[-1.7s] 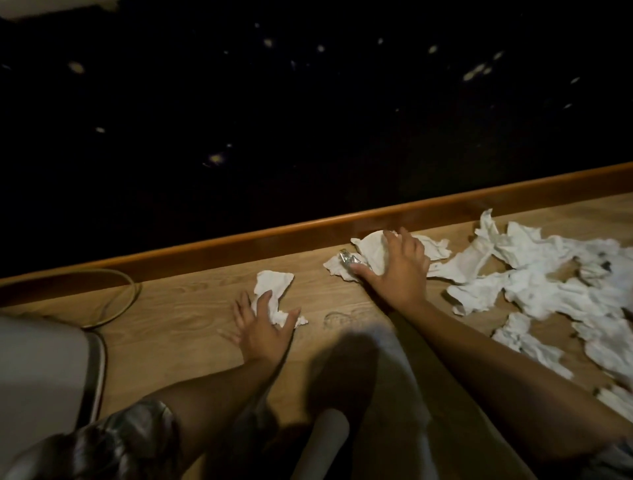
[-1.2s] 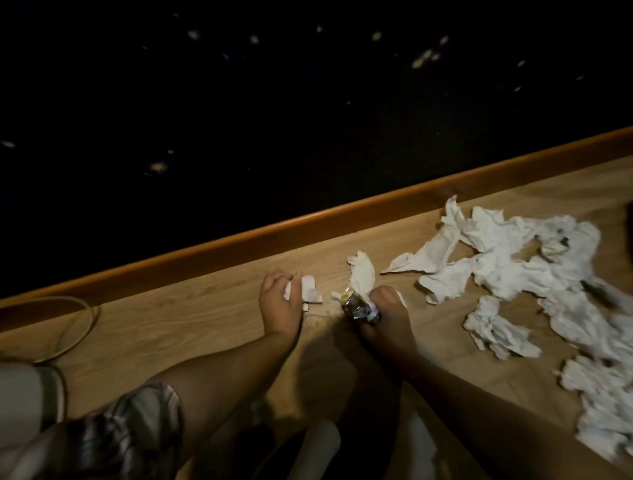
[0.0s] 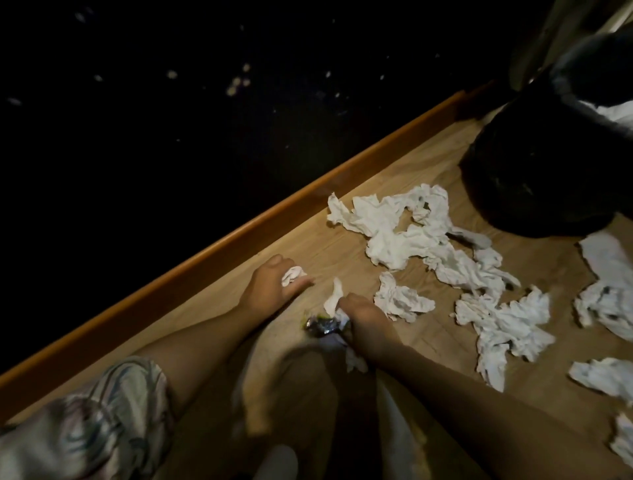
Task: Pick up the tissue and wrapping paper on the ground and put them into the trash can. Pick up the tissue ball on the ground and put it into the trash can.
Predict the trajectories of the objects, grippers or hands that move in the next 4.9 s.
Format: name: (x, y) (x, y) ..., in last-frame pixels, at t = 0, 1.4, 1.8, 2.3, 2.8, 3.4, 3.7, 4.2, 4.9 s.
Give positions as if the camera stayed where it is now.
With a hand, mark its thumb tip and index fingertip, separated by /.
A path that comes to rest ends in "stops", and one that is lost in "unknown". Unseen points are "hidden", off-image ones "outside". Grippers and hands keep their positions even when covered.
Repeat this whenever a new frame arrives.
small white tissue: (293, 276) outside (590, 106) stops
foil wrapper with white tissue: (329, 320) outside outside outside stops
crumpled white tissue: (401, 299) (401, 299) (401, 299) (404, 291) (497, 311) (463, 339) (444, 319) (444, 271) (623, 138)
crumpled white tissue: (504, 327) (504, 327) (504, 327) (504, 327) (505, 347) (515, 344) (513, 325) (532, 266) outside
left hand: (310, 276)/(301, 274) outside (604, 102)/(598, 81) (429, 300)/(413, 288) (512, 321)/(496, 290) (464, 337)/(456, 323) (434, 311)/(443, 301) (459, 262)/(451, 274) outside
right hand: (335, 322)/(336, 311) outside outside (502, 298)/(500, 287) (528, 338)/(513, 320) (476, 363)/(479, 331) (508, 338)/(498, 322) (523, 248)/(524, 273) outside

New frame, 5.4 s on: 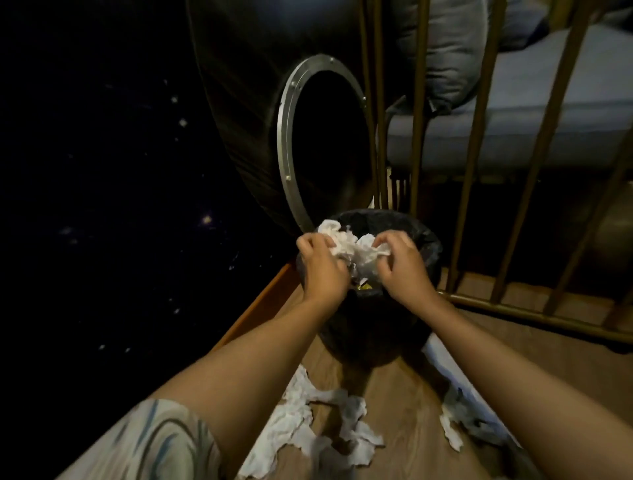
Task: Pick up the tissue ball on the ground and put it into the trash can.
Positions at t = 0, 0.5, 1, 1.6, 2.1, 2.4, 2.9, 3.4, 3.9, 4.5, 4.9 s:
crumpled white tissue: (336, 239) (345, 265) hidden hidden hidden hidden hidden hidden hidden hidden hidden
large white tissue wad: (285, 421) (285, 421) (285, 421) (242, 407) (263, 394) (288, 381) (281, 366) (276, 387) (271, 316) (341, 226) (340, 262)
left hand: (340, 262)/(334, 245) (338, 282)/(318, 244) (292, 324)/(277, 289) (243, 420)/(233, 394) (245, 393)/(245, 384) (261, 344)/(252, 355) (284, 356)/(281, 350) (297, 382)/(307, 377) (295, 268)/(299, 265) (334, 240)/(343, 220) (354, 265)/(347, 245)
right hand: (384, 259)/(372, 246) (380, 265)/(382, 261) (344, 300)/(335, 292) (267, 429)/(278, 379) (302, 408)/(313, 399) (347, 394)/(343, 389) (308, 350)/(311, 355) (308, 354)/(297, 361) (312, 283)/(305, 297) (372, 218)/(378, 210) (354, 261)/(358, 247)

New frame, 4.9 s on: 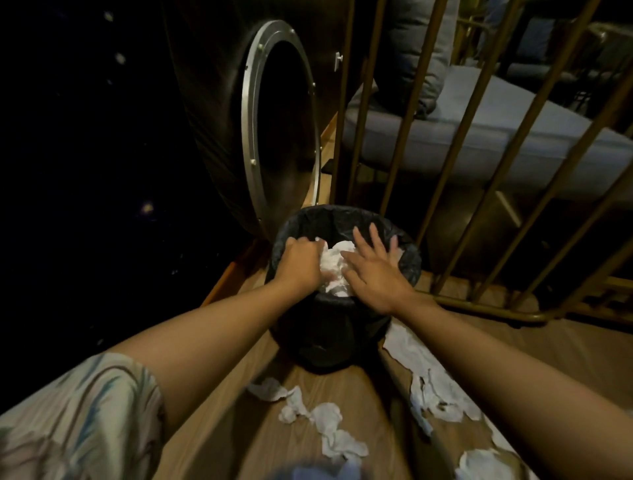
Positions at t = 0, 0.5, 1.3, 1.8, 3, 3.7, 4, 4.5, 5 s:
twisted white tissue strip: (323, 421) (323, 421) (305, 439) (340, 362) (361, 233) hidden hidden hidden hidden
crumpled white tissue: (485, 465) (485, 465) (485, 465) (485, 465) (485, 465) outside outside (489, 478) (493, 444)
left hand: (337, 268)/(323, 245) (303, 325)/(284, 281) (297, 426)/(303, 409) (335, 323)/(336, 343) (391, 258)/(397, 220) outside/(513, 460) outside (464, 444)/(461, 441) (484, 434)/(487, 440)
right hand: (343, 265)/(341, 249) (335, 329)/(336, 301) outside/(314, 470) (364, 344)/(356, 367) (423, 276)/(425, 229) outside/(533, 477) outside outside (530, 388)/(519, 404)

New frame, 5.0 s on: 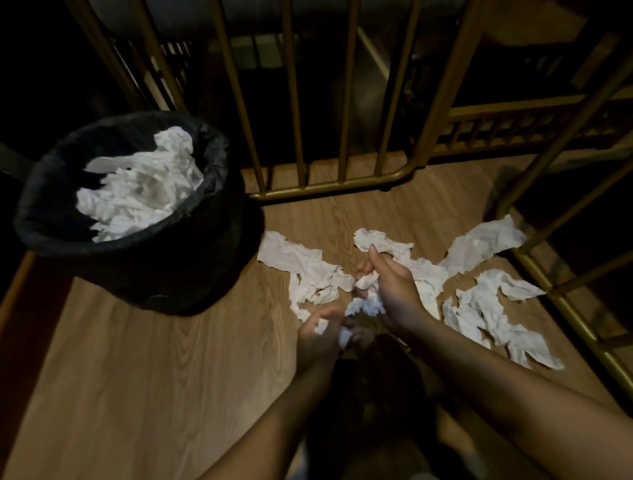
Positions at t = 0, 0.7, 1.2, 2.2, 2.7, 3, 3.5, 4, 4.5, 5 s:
crumpled white tissue: (351, 309) (284, 232) (126, 153) (132, 184) hidden hidden hidden hidden hidden hidden
wide white tissue sheet: (307, 272) (307, 272) (307, 272) (307, 272) (300, 275) (302, 297) (325, 303) (299, 328) (274, 235) (102, 136)
left hand: (339, 306)/(343, 309) (261, 209)/(263, 200) (93, 184)/(65, 143) (287, 273)/(287, 247) (287, 269)/(290, 254) (265, 302)/(273, 291) (325, 312)/(307, 292) (278, 316)/(282, 320) (272, 225)/(269, 214) (62, 154)/(13, 130)
right hand: (368, 249)/(360, 269) (290, 220)/(289, 220) (135, 145)/(140, 134) (347, 268)/(357, 253) (295, 307)/(303, 274) (327, 301)/(325, 275) (342, 253)/(337, 278) (321, 358)/(315, 336) (300, 186)/(298, 231) (158, 99)/(163, 140)

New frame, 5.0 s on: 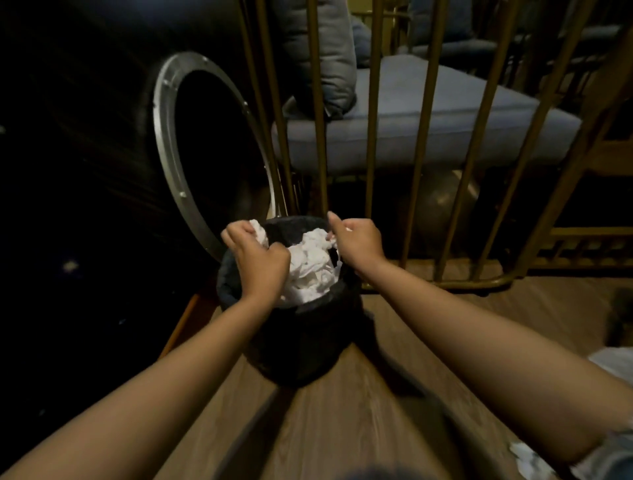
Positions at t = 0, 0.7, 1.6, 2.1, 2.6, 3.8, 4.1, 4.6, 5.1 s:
wide white tissue sheet: (302, 238) (293, 263) hidden hidden hidden hidden hidden hidden hidden
crumpled white tissue: (595, 440) (595, 440) (597, 467) (573, 469) (543, 457) outside (436, 446) (420, 420) (396, 321)
small white tissue wad: hidden hidden hidden (627, 457) (627, 457) (537, 479) (558, 446) (532, 452) (459, 359)
left hand: (273, 246)/(258, 231) (376, 271)/(373, 246) (568, 474)/(578, 439) (517, 471)/(519, 470) (493, 437)/(491, 436) outside (467, 446)/(443, 456) (434, 415)/(435, 418) (422, 318)/(416, 314)
right hand: (332, 215)/(328, 241) (467, 300)/(459, 292) outside outside (565, 472)/(553, 454) (515, 466)/(508, 453) (537, 427)/(548, 411) (524, 465)/(526, 443) (439, 355)/(454, 356)

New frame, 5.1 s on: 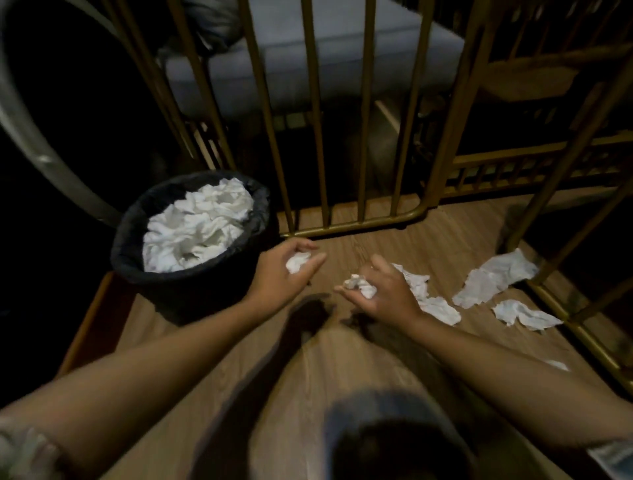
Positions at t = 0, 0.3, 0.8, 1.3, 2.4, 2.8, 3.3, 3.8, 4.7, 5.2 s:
crumpled white tissue: (298, 261) (172, 185) (134, 217) (187, 223) hidden hidden hidden hidden hidden hidden
small white tissue wad: (361, 286) (265, 215) (180, 203) (206, 208) hidden hidden hidden hidden hidden hidden
long white tissue strip: (423, 294) (423, 294) (423, 294) (423, 294) (423, 294) (417, 293) (435, 285) (410, 273) (186, 178) (177, 195)
bent white tissue strip: (551, 379) (551, 379) (551, 379) (551, 379) (551, 379) (539, 360) (498, 311) (467, 299) (259, 200) (177, 174)
small white tissue: (525, 316) (525, 316) (525, 316) (525, 316) (525, 316) (525, 316) (494, 314) (464, 302) (265, 201) (184, 176)
flat white tissue sheet: (494, 277) (494, 277) (494, 277) (494, 277) (494, 277) (494, 277) (494, 277) (473, 291) (255, 199) (173, 172)
left hand: (320, 255)/(317, 252) (177, 177)/(171, 156) (144, 226)/(128, 202) (175, 208)/(174, 179) (456, 306)/(439, 287) (435, 304)/(423, 289) (451, 278)/(444, 290) (424, 272)/(419, 270) (204, 159)/(197, 162) (168, 201)/(180, 203)
right hand: (342, 285)/(357, 284) (244, 203)/(260, 215) (167, 199)/(179, 193) (229, 224)/(232, 177) (527, 367)/(545, 353) (520, 361)/(519, 352) (481, 312)/(488, 298) (458, 297)/(468, 290) (258, 164)/(268, 199) (193, 190)/(178, 168)

